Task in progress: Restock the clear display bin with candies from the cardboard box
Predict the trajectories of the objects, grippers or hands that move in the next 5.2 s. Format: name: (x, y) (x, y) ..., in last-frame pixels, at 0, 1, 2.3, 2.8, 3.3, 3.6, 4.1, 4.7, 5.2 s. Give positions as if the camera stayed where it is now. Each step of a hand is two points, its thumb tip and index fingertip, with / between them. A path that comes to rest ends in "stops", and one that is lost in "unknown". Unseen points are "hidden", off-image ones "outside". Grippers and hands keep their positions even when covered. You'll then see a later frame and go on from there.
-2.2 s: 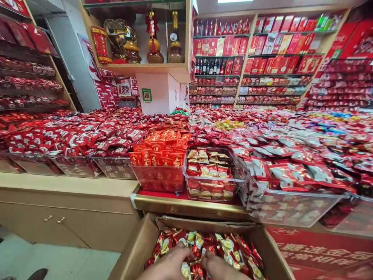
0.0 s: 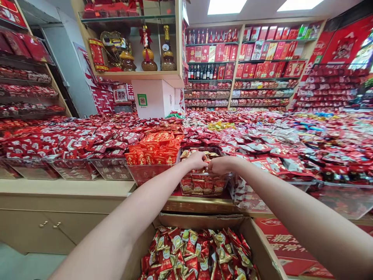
red and gold wrapped candy: (207, 163) (218, 164) hidden hidden hidden hidden hidden hidden hidden
red and gold wrapped candy: hidden hidden hidden (196, 233) (190, 229) (188, 233) (190, 235) (203, 175) (184, 157)
left hand: (207, 166)/(208, 164) (212, 172)/(217, 169) outside (203, 247)/(202, 224) (192, 228)/(195, 228) (189, 226)/(192, 232) (189, 228)/(191, 232) (183, 238)/(184, 225) (183, 243)/(184, 232)

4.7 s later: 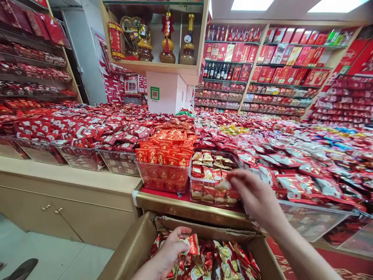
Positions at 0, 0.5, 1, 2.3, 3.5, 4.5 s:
red and gold wrapped candy: (223, 184) (196, 159) (196, 167) hidden hidden hidden
red and gold wrapped candy: (189, 245) (188, 249) (191, 254) (193, 232) (194, 238) (222, 159)
left hand: (189, 248)/(190, 232) (187, 253)/(189, 240) (189, 259)/(192, 250) (193, 238)/(192, 226) (195, 248)/(195, 232) (222, 178)/(224, 178)
right hand: (230, 182)/(224, 179) (199, 162)/(197, 159) (193, 168)/(195, 167) (193, 241)/(193, 242) (200, 233)/(199, 241) (231, 157)/(225, 158)

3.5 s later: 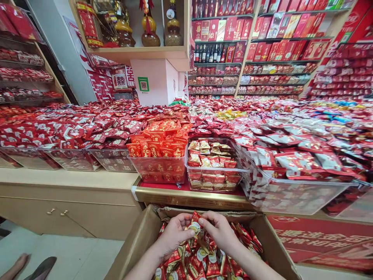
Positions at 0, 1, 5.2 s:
red and gold wrapped candy: (195, 224) (217, 145) hidden
left hand: (197, 233)/(196, 218) (219, 164)/(221, 163) unknown
right hand: (200, 218)/(200, 226) (226, 142)/(221, 143) unknown

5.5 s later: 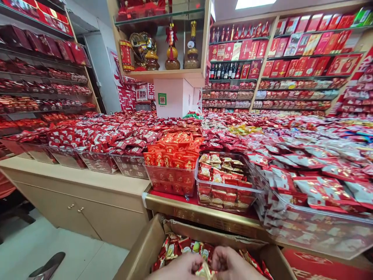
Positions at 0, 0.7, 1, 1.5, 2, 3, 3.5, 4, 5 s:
red and gold wrapped candy: (205, 271) (213, 247) (209, 254) (203, 254) hidden hidden hidden hidden hidden
red and gold wrapped candy: hidden hidden hidden (184, 264) (189, 254) (193, 238) (201, 242) (200, 247) (198, 248)
right hand: (211, 278)/(215, 270) (217, 241)/(219, 247) (211, 245)/(217, 256) (211, 271)/(202, 254) (231, 158)/(233, 159) (208, 214)/(206, 214) (205, 241)/(209, 253) (204, 251)/(207, 248) (202, 260)/(204, 254)

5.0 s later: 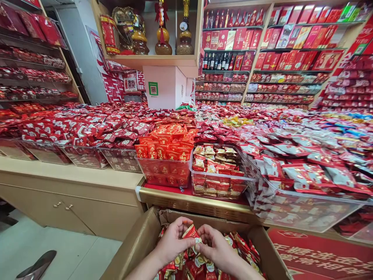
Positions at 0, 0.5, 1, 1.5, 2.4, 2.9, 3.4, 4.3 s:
red and gold wrapped candy: (193, 236) (192, 238) (190, 239) (198, 228) (209, 144) (214, 147) (214, 153) (215, 162)
left hand: (196, 241)/(193, 225) (194, 239)/(192, 225) (193, 241)/(191, 230) (200, 229)/(197, 219) (210, 146)/(210, 138) (210, 150)/(215, 144) unknown
right hand: (197, 247)/(198, 241) (211, 185)/(207, 185) (211, 168)/(213, 163) (216, 166)/(213, 165) (208, 165)/(207, 168) (217, 166)/(212, 168) (217, 166)/(212, 166) (218, 165)/(214, 160)

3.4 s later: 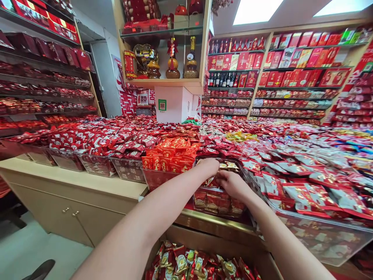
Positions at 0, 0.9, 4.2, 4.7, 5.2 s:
red and gold wrapped candy: (216, 167) (217, 176) hidden hidden hidden
red and gold wrapped candy: hidden hidden hidden (176, 274) (200, 258)

